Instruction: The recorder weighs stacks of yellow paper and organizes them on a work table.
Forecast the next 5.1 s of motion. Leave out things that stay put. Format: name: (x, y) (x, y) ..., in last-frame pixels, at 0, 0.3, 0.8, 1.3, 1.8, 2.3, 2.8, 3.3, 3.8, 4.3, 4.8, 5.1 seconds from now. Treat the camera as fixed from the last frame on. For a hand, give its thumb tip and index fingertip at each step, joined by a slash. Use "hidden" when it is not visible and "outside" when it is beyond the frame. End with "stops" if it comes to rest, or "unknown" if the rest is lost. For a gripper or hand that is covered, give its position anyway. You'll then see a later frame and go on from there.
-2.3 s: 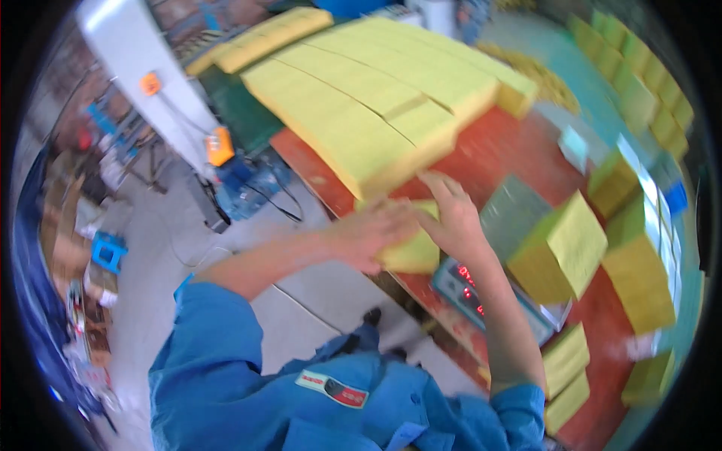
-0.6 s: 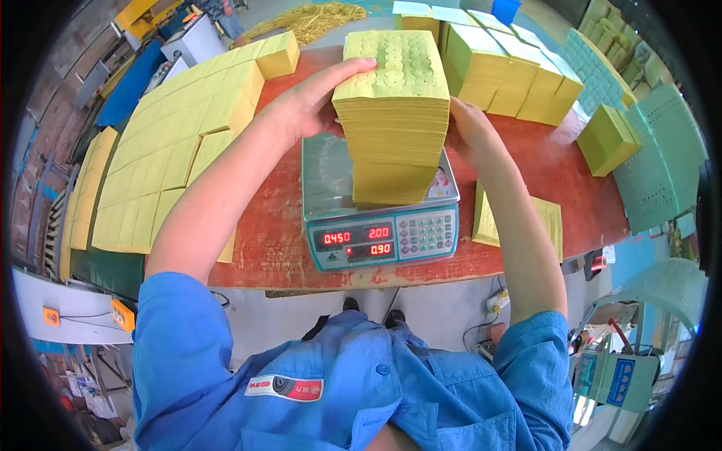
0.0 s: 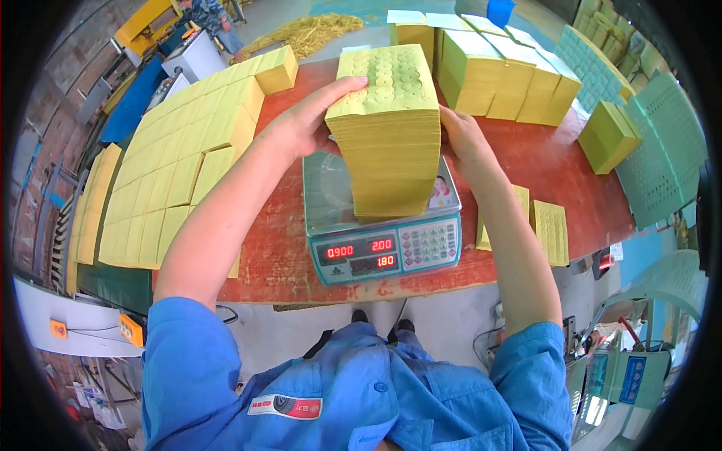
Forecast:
yellow paper stack 1: (390, 189) (390, 189) (388, 189) (387, 192) (387, 192) (387, 192) (373, 208) (406, 216) (575, 158) (596, 156) (591, 146) (591, 146)
yellow paper stack 2: (385, 110) (386, 110) (389, 120) (389, 139) (389, 139) (389, 139) (341, 147) (379, 156) (569, 119) (597, 129) (598, 122) (598, 122)
left hand: (371, 76)/(377, 96) (369, 74)/(372, 94) (322, 89)/(352, 93) (185, 235)/(215, 231) (237, 188)/(265, 172) (295, 63)/(320, 80) (315, 109)/(330, 125) (339, 118)/(356, 137) (562, 106)/(557, 117) (592, 118)/(584, 124) (497, 119)/(482, 108) (261, 192)/(249, 162)
right hand: (435, 105)/(420, 117) (436, 110)/(423, 113) (452, 122)/(432, 122) (537, 204)/(515, 189) (535, 212)/(511, 201) (488, 200)/(471, 191) (404, 180)/(407, 160) (425, 234)/(404, 227) (577, 164)/(564, 161) (586, 182)/(586, 176) (570, 179)/(563, 160) (340, 304)/(321, 282)

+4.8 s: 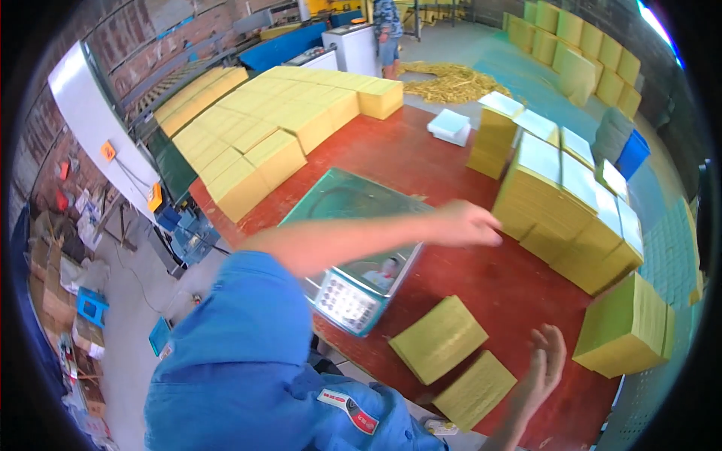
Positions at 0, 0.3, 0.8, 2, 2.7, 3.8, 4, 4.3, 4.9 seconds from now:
yellow paper stack 3: (380, 98) (380, 98) (380, 98) (333, 170) (249, 254) (348, 214) stops
yellow paper stack 4: (239, 188) (239, 188) (239, 188) (239, 188) (239, 188) (239, 188) (239, 188) (259, 231) (256, 214)
left hand: (494, 242)/(498, 225) (290, 181)/(297, 155) (310, 145)/(322, 124) (345, 163)/(351, 146) (236, 245)/(232, 221) (273, 219)/(298, 240) (266, 199)/(256, 168) (253, 243)/(260, 202) (266, 220)/(263, 185)
right hand: (535, 355)/(547, 331) (262, 285)/(266, 263) (257, 260)/(261, 243) (255, 257)/(256, 249) (250, 287)/(253, 277) (342, 248)/(341, 206) (327, 249)/(328, 205) (242, 245)/(245, 214) (251, 254)/(256, 234)

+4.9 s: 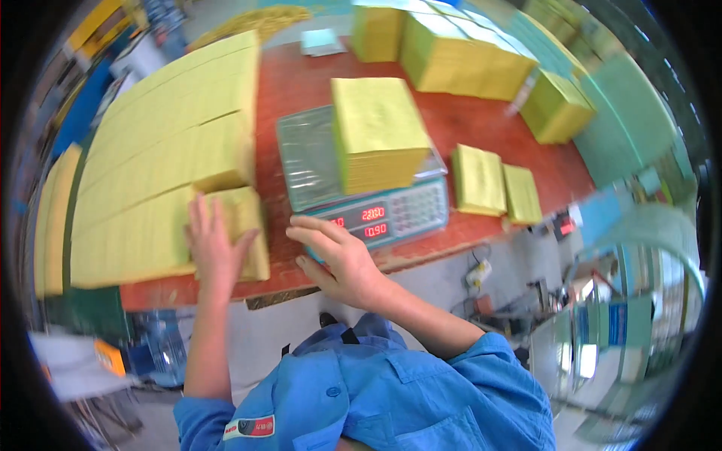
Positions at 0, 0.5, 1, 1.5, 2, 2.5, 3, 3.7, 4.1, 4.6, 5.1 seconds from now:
yellow paper stack 3: (378, 133) (378, 128) (421, 167) (504, 167) (512, 169) (495, 170) (498, 162) (507, 158) stops
yellow paper stack 4: (235, 235) (255, 223) (255, 223) (255, 223) (255, 223) (255, 223) (255, 223) (233, 233) (256, 270) (269, 221) (394, 116)
left hand: (251, 230)/(215, 197) (338, 100)/(334, 115) (406, 167)/(383, 162) (452, 149)/(431, 131) (501, 178)/(503, 174) (465, 184)/(477, 196) (489, 168)/(467, 164) (256, 229)/(217, 198) (278, 289)/(255, 245) (222, 244)/(246, 220) (346, 125)/(382, 107)
right hand: (310, 259)/(300, 230) (480, 244)/(477, 236) (450, 203)/(427, 202) (536, 193)/(521, 182) (547, 174)/(543, 156) (513, 171)/(510, 156) (517, 190)/(517, 163) (414, 282)/(396, 281) (298, 308)/(279, 303) (322, 286)/(307, 238) (407, 133)/(408, 92)

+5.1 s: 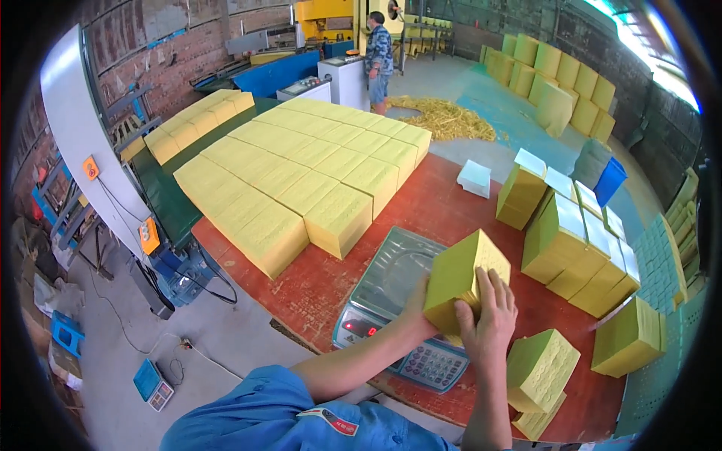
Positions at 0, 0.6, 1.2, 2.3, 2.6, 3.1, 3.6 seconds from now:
yellow paper stack 4: (466, 284) (442, 280) (435, 300) stops
yellow paper stack 5: (338, 220) (346, 221) (314, 272) (281, 330) (259, 324) (472, 239) (464, 239)
left hand: (430, 268)/(467, 271) (359, 232)/(345, 199) (328, 301)/(327, 260) (266, 341)/(260, 325) (210, 322)/(235, 308) (463, 200)/(464, 211) (458, 200)/(461, 211)
right hand: (460, 304)/(484, 272) (421, 311)/(439, 276) (306, 278)/(315, 247) (289, 329)/(309, 317) (342, 339)/(356, 303) (508, 243)/(491, 243) (500, 252)/(485, 253)

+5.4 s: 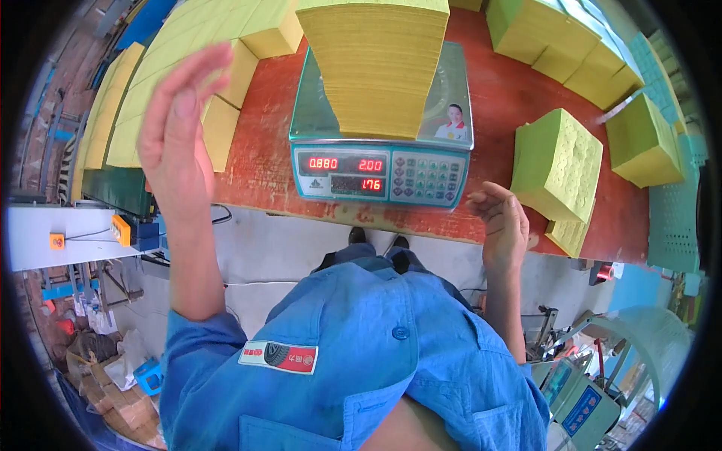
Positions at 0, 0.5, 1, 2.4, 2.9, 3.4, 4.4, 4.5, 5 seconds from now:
thin sheaf of yellow paper: hidden hidden (564, 206) outside outside outside outside stops
left hand: (183, 96)/(204, 57) (426, 175)/(455, 128) (553, 258)/(560, 253) outside outside outside (199, 70)/(217, 69) (202, 65)/(220, 64) outside
right hand: (512, 198)/(486, 186) (468, 225)/(451, 212) (516, 274)/(505, 266) (567, 66)/(548, 46) outside outside (510, 128)/(495, 114) (509, 129)/(494, 115) (470, 38)/(458, 30)

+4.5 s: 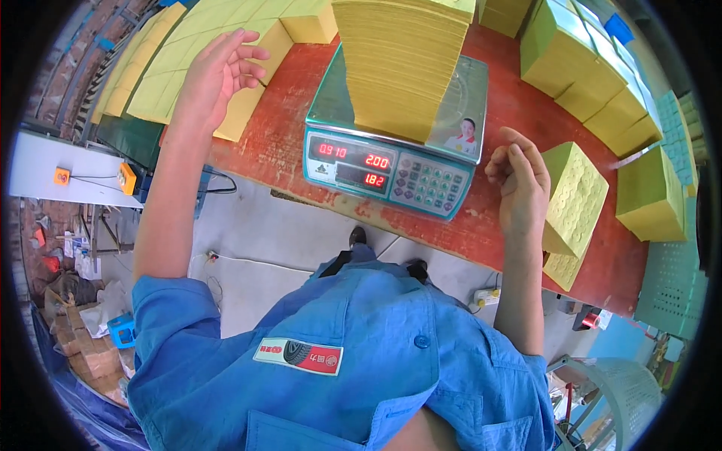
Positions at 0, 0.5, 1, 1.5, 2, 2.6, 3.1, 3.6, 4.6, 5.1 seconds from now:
yellow paper stack 4: (395, 107) (395, 107) (398, 133) (392, 125) (645, 136) (605, 162) (622, 165) stops
yellow paper stack 5: (403, 39) (403, 39) (390, 43) (377, 46) (649, 74) (624, 126) (645, 147) stops
thin sheaf of yellow paper: outside outside (439, 38) (349, 28) (615, 24) (624, 116) (656, 141) stops
yellow paper stack 6: (310, 20) (310, 20) (310, 20) (310, 20) (310, 20) (310, 20) (310, 20) (328, 13) (254, 174) (251, 161)
left hand: (240, 33)/(256, 36) outside (389, 9)/(408, 49) outside/(372, 17) (615, 11)/(607, 18) (631, 122)/(621, 130) (637, 136)/(621, 95) (314, 4)/outside (243, 164)/(235, 137) (237, 188)/(255, 168)
right hand: (515, 148)/(503, 132) (495, 57)/(485, 48) (451, 124)/(443, 113) (417, 152)/(391, 144) (656, 175)/(639, 149) (614, 198)/(605, 189) (625, 235)/(622, 221) (313, 212)/(303, 200) (276, 216)/(267, 198) (279, 233)/(262, 171)

